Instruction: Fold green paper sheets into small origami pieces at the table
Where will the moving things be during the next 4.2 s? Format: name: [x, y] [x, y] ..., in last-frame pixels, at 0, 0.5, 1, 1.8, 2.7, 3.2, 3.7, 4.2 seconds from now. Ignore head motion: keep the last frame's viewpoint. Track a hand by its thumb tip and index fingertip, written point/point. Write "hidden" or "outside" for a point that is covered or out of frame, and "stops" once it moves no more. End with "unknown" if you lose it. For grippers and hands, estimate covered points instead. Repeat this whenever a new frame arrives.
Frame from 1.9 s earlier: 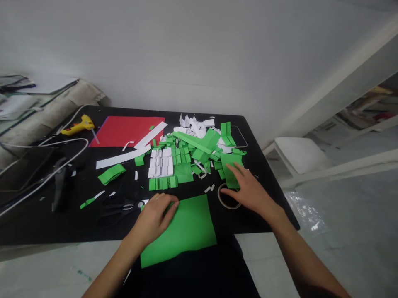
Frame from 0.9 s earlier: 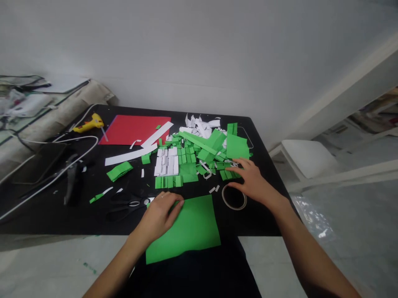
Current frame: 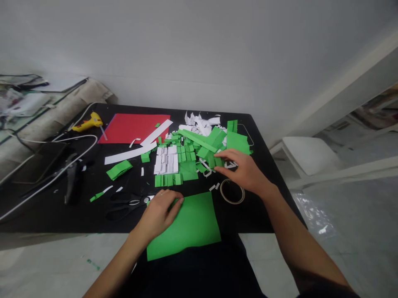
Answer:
large green paper sheet: [187, 225] [187, 225] [187, 225] [187, 225] [184, 222] [193, 220] [199, 211] [193, 199]
folded green paper strip: [220, 161] [184, 165] [191, 161] [191, 158] [195, 155] stops
left hand: [181, 200]/[183, 201] [182, 200]/[183, 201] [182, 200]/[183, 200] [181, 199]/[183, 201] [181, 197]/[183, 198] [174, 199]/[174, 203] [162, 192]/[163, 188] [171, 205]/[171, 187]
right hand: [216, 167]/[213, 158] [181, 171]/[179, 162] [198, 170]/[190, 163] [195, 170]/[191, 160] [219, 194]/[218, 197] [207, 193]/[207, 196] [218, 187]/[218, 191] [221, 187]/[222, 181]

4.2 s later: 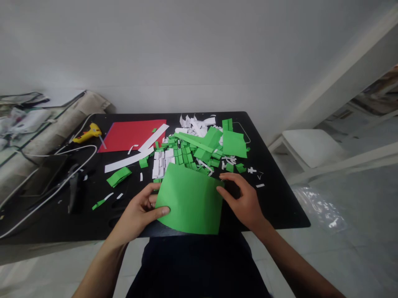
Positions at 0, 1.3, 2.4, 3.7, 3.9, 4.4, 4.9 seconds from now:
large green paper sheet: [190, 200] [207, 186] [194, 182] [196, 224] [182, 205] [187, 222] [169, 214]
left hand: [169, 208]/[168, 190] [176, 186]/[174, 157] [168, 180]/[166, 173] [172, 190]/[174, 194] [159, 180]/[159, 184] [184, 194]/[186, 198] [149, 183]/[148, 187]
right hand: [218, 187]/[218, 180] [225, 174]/[219, 171] [221, 176]/[223, 166] [217, 199]/[215, 204] [228, 193]/[228, 200] [197, 200]/[194, 203] [229, 187]/[226, 189]

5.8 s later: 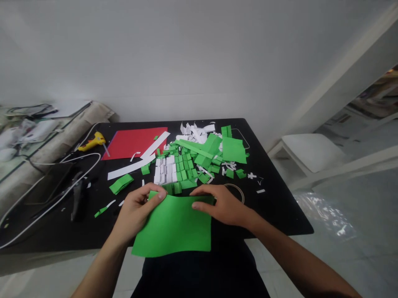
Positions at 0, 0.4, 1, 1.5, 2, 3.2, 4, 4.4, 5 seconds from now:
large green paper sheet: [175, 225] [194, 229] [203, 216] [197, 220] [216, 231] [198, 223] [193, 237] [195, 238] [191, 217]
left hand: [165, 192]/[164, 197] [175, 205]/[176, 210] [161, 196]/[160, 201] [173, 198]/[169, 193] [182, 188]/[181, 189] [189, 181]/[191, 185] [188, 178]/[187, 185] [186, 179]/[178, 189] [155, 192]/[155, 190]
right hand: [193, 203]/[192, 197] [196, 211]/[195, 212] [210, 200]/[211, 203] [228, 217]/[215, 218] [191, 204]/[179, 183] [193, 182]/[195, 184] [193, 181]/[194, 182] [196, 181]/[197, 182] [218, 183]/[223, 183]

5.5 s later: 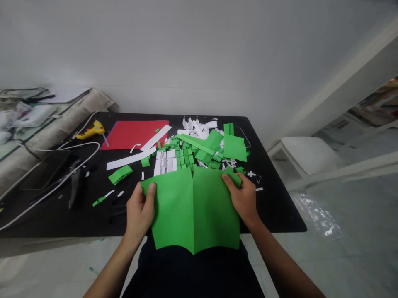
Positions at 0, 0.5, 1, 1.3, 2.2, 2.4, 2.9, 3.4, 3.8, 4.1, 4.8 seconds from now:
large green paper sheet: [192, 210] [191, 214] [188, 207] [188, 204] [164, 193] [163, 188] [140, 183] [174, 196] [189, 191] [194, 213] [195, 211]
green paper half sheet: hidden hidden hidden hidden [214, 191] [216, 186] [231, 169] [223, 162] stops
left hand: [155, 185]/[153, 192] [150, 182]/[149, 191] [158, 193]/[155, 186] [155, 186]/[152, 182] [149, 183]/[147, 180] [147, 182]/[142, 189] [125, 180]/[120, 191] [158, 184]/[156, 187] [178, 195]/[174, 180] [173, 198]/[179, 197] [176, 185]/[184, 179]
right hand: [222, 174]/[227, 184] [224, 174]/[226, 181] [219, 185]/[218, 183] [221, 179]/[220, 177] [219, 184]/[217, 181] [223, 179]/[223, 180] [239, 165]/[240, 164] [221, 165]/[226, 155] [196, 192]/[195, 183] [205, 196]/[200, 187] [195, 205]/[195, 196]

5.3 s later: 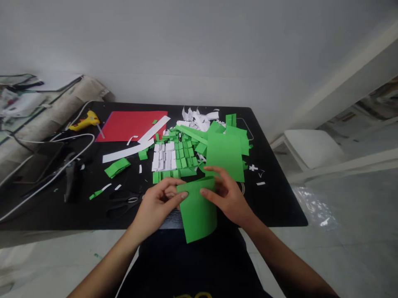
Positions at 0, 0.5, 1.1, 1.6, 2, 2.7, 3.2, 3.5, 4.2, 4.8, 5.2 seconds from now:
large green paper sheet: [198, 209] [187, 214] [186, 210] [186, 211] [186, 212] [186, 213] [183, 216] [179, 216] [175, 209] [178, 207] [182, 201]
left hand: [187, 192]/[185, 186] [188, 190]/[189, 179] [184, 188]/[186, 183] [184, 190]/[187, 186] [185, 193]/[190, 189] [185, 193]/[190, 189] [184, 189]/[186, 193] [177, 184]/[178, 188] [171, 180]/[171, 183] [166, 177]/[166, 178] [167, 178]/[167, 179]
right hand: [200, 191]/[203, 173] [196, 190]/[197, 184] [194, 188]/[191, 183] [195, 188]/[192, 186] [196, 188]/[193, 186] [197, 188]/[192, 188] [193, 190]/[189, 188] [196, 192]/[197, 187] [201, 195]/[203, 185] [199, 184]/[200, 184] [208, 177]/[207, 181]

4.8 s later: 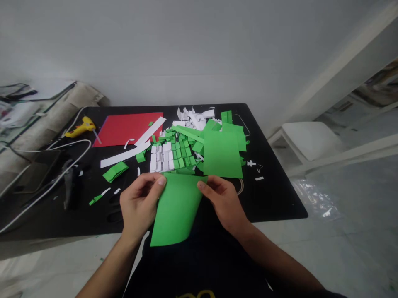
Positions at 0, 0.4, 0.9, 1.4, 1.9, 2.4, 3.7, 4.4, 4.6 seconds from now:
large green paper sheet: [177, 207] [180, 201] [181, 198] [195, 201] [186, 200] [188, 205] [188, 203] [189, 204] [189, 209]
left hand: [163, 178]/[163, 180] [164, 180]/[165, 181] [164, 177]/[165, 177] [170, 182]/[170, 176] [165, 182]/[163, 188] [188, 192]/[183, 192] [181, 183]/[176, 190] [173, 178]/[173, 182] [168, 175]/[167, 181]
right hand: [196, 184]/[198, 184] [205, 176]/[204, 180] [205, 175]/[202, 176] [198, 184]/[205, 192] [199, 195]/[207, 197] [190, 193]/[189, 188] [198, 183]/[200, 180] [199, 182]/[202, 178] [201, 179]/[204, 178]

